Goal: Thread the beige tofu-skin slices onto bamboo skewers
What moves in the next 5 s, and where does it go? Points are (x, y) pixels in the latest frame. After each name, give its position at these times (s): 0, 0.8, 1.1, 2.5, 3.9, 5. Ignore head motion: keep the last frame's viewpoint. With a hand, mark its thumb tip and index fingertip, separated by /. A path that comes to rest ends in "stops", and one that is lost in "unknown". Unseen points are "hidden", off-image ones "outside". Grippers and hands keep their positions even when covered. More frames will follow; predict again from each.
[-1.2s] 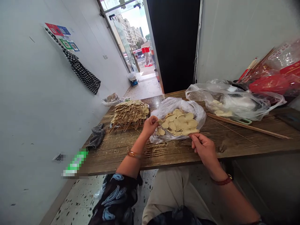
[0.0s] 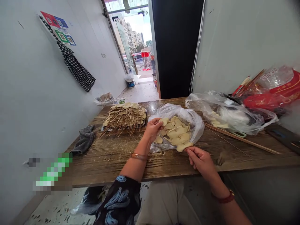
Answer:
bamboo skewer with tofu-skin slices: (183, 144) (180, 146) (181, 146) (179, 145) (179, 141) (177, 141)
beige tofu-skin slice: (163, 122) (162, 122) (163, 123) (163, 127) (170, 126) (170, 127)
left hand: (165, 123)/(163, 121) (163, 124)/(162, 123) (162, 124)/(162, 123) (165, 126)/(163, 125) (169, 127)/(169, 124) (169, 127)/(173, 127)

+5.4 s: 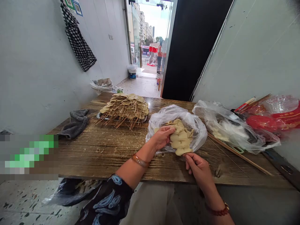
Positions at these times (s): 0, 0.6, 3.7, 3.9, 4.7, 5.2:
bamboo skewer with tofu-skin slices: (181, 143) (176, 141) (120, 102) (120, 102) hidden hidden
left hand: (177, 130)/(178, 131) (167, 121)/(170, 127) unknown
right hand: (187, 156)/(182, 157) (184, 160)/(182, 159) (121, 120)/(122, 121) (159, 128)/(158, 127) (222, 147)/(218, 144) (217, 147)/(217, 151)

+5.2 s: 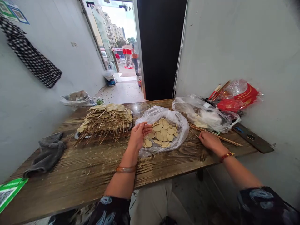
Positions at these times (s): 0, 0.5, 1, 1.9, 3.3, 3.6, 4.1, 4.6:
thin bamboo skewer: hidden (203, 135) (198, 128) (176, 147) (167, 201) (159, 207) (162, 206) (163, 200)
left hand: (145, 123)/(148, 123) (154, 128)/(155, 128) (154, 128)/(155, 128) (157, 128)/(158, 128) (171, 224)/(169, 221) outside outside (166, 224)/outside
right hand: (200, 136)/(201, 139) (204, 138)/(201, 137) (196, 129)/(197, 132) (174, 135)/(177, 135) (166, 184)/(165, 177) (157, 214)/(157, 204) (162, 214)/(159, 206) (164, 210)/(163, 204)

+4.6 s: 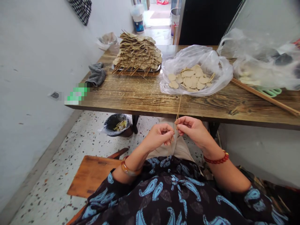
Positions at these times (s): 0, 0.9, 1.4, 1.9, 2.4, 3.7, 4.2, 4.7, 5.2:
thin bamboo skewer: (177, 121) (157, 133) (141, 142) (134, 142) hidden hidden hidden hidden hidden
left hand: (176, 133)/(174, 136) (153, 142)/(153, 145) (141, 141)/(142, 144) (131, 138)/(135, 140) (111, 122)/(111, 123) (164, 89)/(162, 92) (183, 82)/(179, 88) (221, 71)/(218, 74) (232, 72)/(224, 75)
right hand: (177, 126)/(176, 124) (161, 131)/(160, 132) (144, 150)/(140, 151) (140, 147)/(131, 145) (149, 142)/(144, 141) (241, 92)/(236, 89) (248, 87)/(245, 90) (251, 84)/(249, 89) (246, 87)/(244, 93)

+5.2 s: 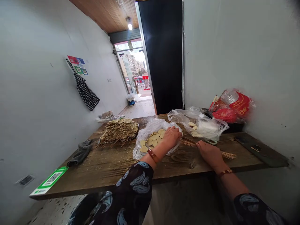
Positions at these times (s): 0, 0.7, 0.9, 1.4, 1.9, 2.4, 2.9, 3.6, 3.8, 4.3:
thin bamboo skewer: (190, 142) (163, 136) (155, 134) hidden hidden hidden hidden hidden hidden (165, 134)
left hand: (181, 137)/(179, 138) (136, 130)/(134, 135) (137, 142)/(137, 145) (159, 152)/(156, 156) (144, 143)/(146, 141) (154, 138)/(157, 138) (155, 141)/(157, 140) (155, 139)/(157, 140) (155, 139)/(158, 139) (154, 140)/(155, 139)
right hand: (197, 144)/(201, 148) (202, 143)/(201, 142) (201, 144)/(199, 140) (178, 160)/(173, 152) (201, 141)/(201, 140) (198, 137)/(198, 137) (171, 140)/(170, 140) (175, 140)/(173, 141) (172, 136)/(172, 137) (162, 133)/(161, 133)

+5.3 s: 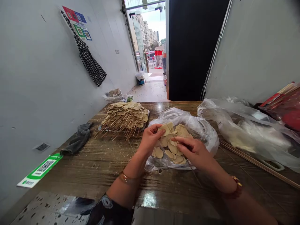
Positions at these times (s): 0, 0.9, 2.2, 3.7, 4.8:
thin bamboo skewer: (182, 151) (180, 148) (178, 146) (178, 146) (181, 145)
beige tofu-skin slice: (166, 129) (163, 126) (165, 128) (167, 129) (173, 131)
left hand: (167, 131)/(165, 128) (164, 130)/(161, 126) (165, 129)/(161, 129) (166, 130)/(163, 130) (170, 131)/(171, 132)
right hand: (178, 145)/(170, 141) (176, 146)/(169, 138) (176, 145)/(169, 137) (176, 144)/(168, 136) (175, 141)/(175, 145)

